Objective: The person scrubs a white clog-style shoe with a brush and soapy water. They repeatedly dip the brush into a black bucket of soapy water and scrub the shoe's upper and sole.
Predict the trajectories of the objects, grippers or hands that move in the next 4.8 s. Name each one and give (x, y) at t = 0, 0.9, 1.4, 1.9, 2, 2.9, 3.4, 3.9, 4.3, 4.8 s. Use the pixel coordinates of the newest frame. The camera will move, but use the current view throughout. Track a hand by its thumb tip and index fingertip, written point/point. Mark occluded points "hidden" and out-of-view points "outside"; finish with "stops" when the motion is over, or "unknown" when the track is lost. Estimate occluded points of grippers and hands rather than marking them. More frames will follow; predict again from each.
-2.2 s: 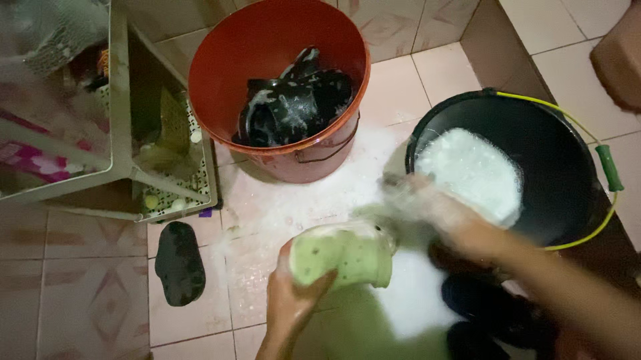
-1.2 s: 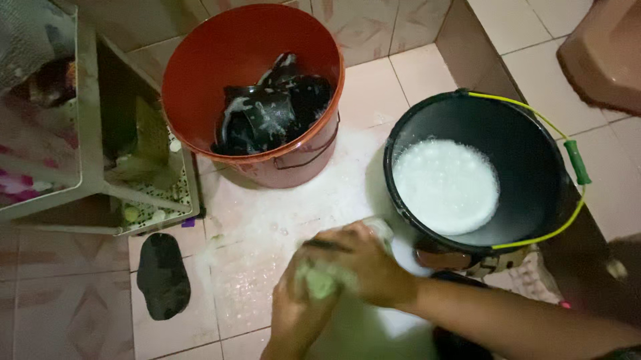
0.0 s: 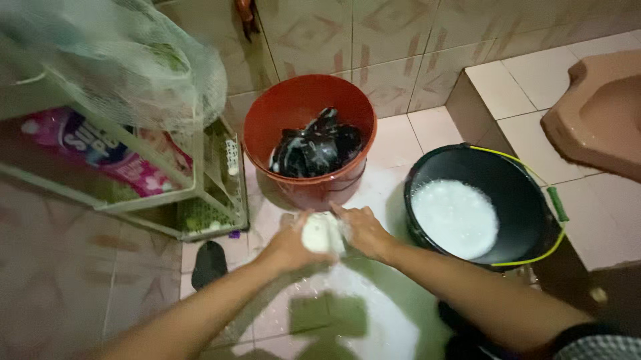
white clog shoe: (324, 234) (322, 248) (324, 251) (327, 255) (328, 260) (316, 253) (323, 268) (329, 266) (328, 268) (322, 264)
dark scrub brush: hidden (342, 234) (329, 238) (314, 242) (312, 242) (302, 243) (355, 239) (367, 236) (368, 242) (358, 235)
left hand: (331, 260)/(310, 207) (308, 287)/(298, 220) (327, 291)/(321, 229) (317, 296)/(323, 247) (322, 298)/(327, 240) (294, 289)/(281, 238) (292, 297)/(299, 256) (292, 295)/(296, 246) (290, 299)/(302, 248) (288, 294)/(295, 241)
right hand: (345, 229)/(337, 202) (344, 252)/(336, 227) (341, 255)/(330, 235) (329, 263)/(311, 241) (339, 242)/(326, 223) (316, 260)/(308, 241) (356, 254)/(348, 239) (367, 247)/(360, 231) (369, 247)/(362, 234) (356, 246)/(350, 231)

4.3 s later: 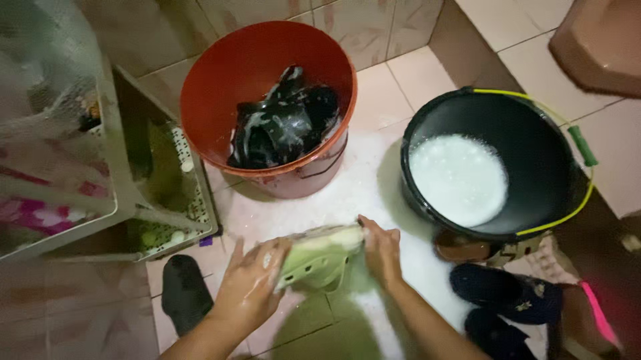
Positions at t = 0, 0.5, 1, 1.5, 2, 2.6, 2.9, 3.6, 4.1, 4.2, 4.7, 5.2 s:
white clog shoe: (319, 258) (312, 255) (318, 255) (316, 252) (293, 240) (295, 224) (298, 224) (314, 237) (316, 245) (311, 243) (314, 234) (309, 237)
dark scrub brush: (362, 225) (350, 218) (364, 220) (361, 214) (439, 141) (468, 192) (413, 155) (295, 240) (342, 211) (327, 227) (345, 204) (333, 206)
left hand: (280, 293)/(289, 239) (277, 288)/(281, 232) (279, 287)/(286, 235) (282, 279)/(284, 230) (271, 247)/(243, 235) (285, 270)/(254, 217) (291, 268)/(265, 225) (303, 287)/(262, 234) (298, 299)/(275, 223) (292, 298)/(277, 221) (306, 271)/(281, 206) (298, 280)/(290, 207)
right hand: (362, 231)/(355, 216) (348, 231)/(341, 215) (367, 227)/(361, 215) (366, 226)/(364, 210) (450, 154)/(450, 135) (458, 176)/(455, 176) (424, 173)/(416, 168) (317, 243)/(306, 226) (353, 231)/(337, 207) (348, 252)/(324, 229) (351, 222)/(344, 198) (345, 235)/(324, 204)

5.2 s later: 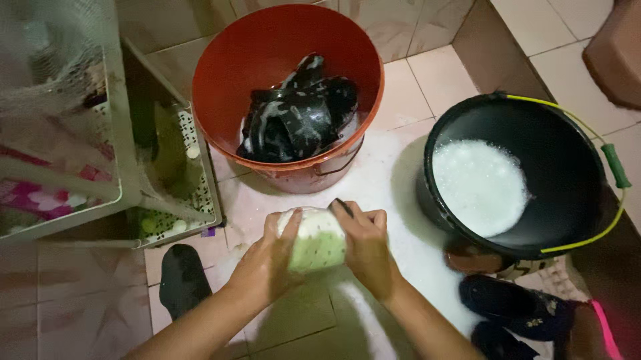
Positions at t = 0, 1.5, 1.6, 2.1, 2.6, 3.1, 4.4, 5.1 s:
white clog shoe: (317, 240) (317, 236) (318, 239) (331, 242) (335, 247) (334, 249) (336, 243) (333, 242)
dark scrub brush: (343, 209) (333, 262) (399, 228) (360, 247) (361, 261) (355, 261) hidden (347, 252)
left hand: (303, 284)/(299, 208) (288, 266)/(276, 209) (286, 269)/(272, 215) (289, 268)/(289, 217) (304, 268)/(330, 212) (311, 264)/(329, 217) (305, 256)/(333, 214) (305, 258)/(334, 211)
right hand: (352, 239)/(333, 207) (364, 268)/(341, 249) (399, 243)/(392, 225) (370, 263)/(373, 246) (379, 279)/(365, 259) (373, 278)/(354, 258) (348, 254)/(341, 255) (348, 268)/(344, 248)

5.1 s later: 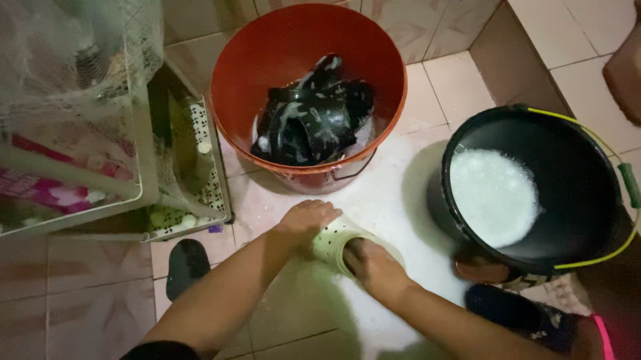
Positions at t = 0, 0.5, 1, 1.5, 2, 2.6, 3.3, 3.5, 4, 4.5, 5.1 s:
dark scrub brush: (353, 254) (356, 249) (359, 244) (358, 244) (357, 244) (374, 254) (368, 245) (392, 273) (384, 286) (489, 199) (477, 194)
left hand: (310, 257)/(341, 212) (309, 256)/(339, 212) (308, 252)/(341, 212) (308, 250)/(341, 212) (304, 251)/(338, 207) (302, 247)/(341, 203) (309, 227)/(344, 206) (307, 231)/(343, 203) (309, 235)/(342, 205) (324, 298)/(319, 226) (307, 292)/(306, 231)
right hand: (354, 270)/(350, 249) (353, 254)/(346, 241) (374, 262)/(353, 240) (348, 249)/(345, 240) (373, 259)/(349, 237) (382, 281)/(363, 251) (380, 273)/(360, 240) (398, 295)/(380, 258) (391, 302)/(384, 276) (502, 215)/(484, 195) (481, 212)/(479, 210)

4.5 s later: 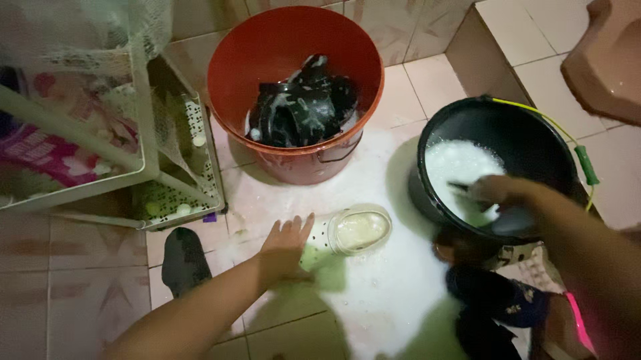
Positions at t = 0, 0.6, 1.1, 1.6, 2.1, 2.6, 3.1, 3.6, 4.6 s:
dark scrub brush: (467, 190) (457, 187) (458, 203) (467, 182) (447, 192) (420, 205) (382, 223) (350, 243) (341, 248)
left hand: (313, 282)/(307, 214) (297, 278)/(296, 220) (297, 266)/(300, 211) (296, 267)/(301, 213) (293, 262)/(302, 212) (293, 261)/(304, 211) (309, 269)/(327, 209) (314, 264)/(339, 218) (315, 259)/(343, 223)
right hand: (479, 205)/(462, 187) (461, 203)/(459, 202) (452, 205)/(450, 204) (454, 197)/(455, 189) (454, 195)/(454, 182) (453, 200)/(449, 184) (408, 233)/(387, 212) (366, 262)/(343, 248) (348, 266)/(337, 256)

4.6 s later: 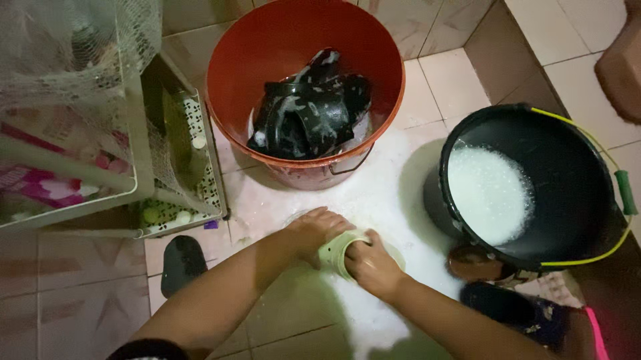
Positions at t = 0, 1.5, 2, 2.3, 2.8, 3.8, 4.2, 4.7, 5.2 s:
white clog shoe: (340, 250) (346, 243) (353, 241) (351, 239) (349, 243) (357, 252) (358, 254) (357, 254) (356, 260)
dark scrub brush: (351, 254) (354, 241) (348, 250) (349, 248) (345, 266) (403, 242) (388, 257) (404, 253) (402, 257)
left hand: (324, 266)/(353, 228) (343, 277)/(357, 223) (340, 272)/(357, 221) (339, 275)/(354, 221) (340, 267)/(360, 220) (361, 286)/(350, 228) (354, 287)/(353, 231) (350, 283)/(353, 233) (345, 285)/(364, 237)
right hand: (358, 274)/(347, 263) (359, 258)/(350, 227) (355, 260)/(343, 234) (355, 261)/(342, 230) (351, 265)/(342, 242) (392, 262)/(395, 230) (399, 274)/(379, 247) (405, 275)/(386, 250) (368, 279)/(355, 267)

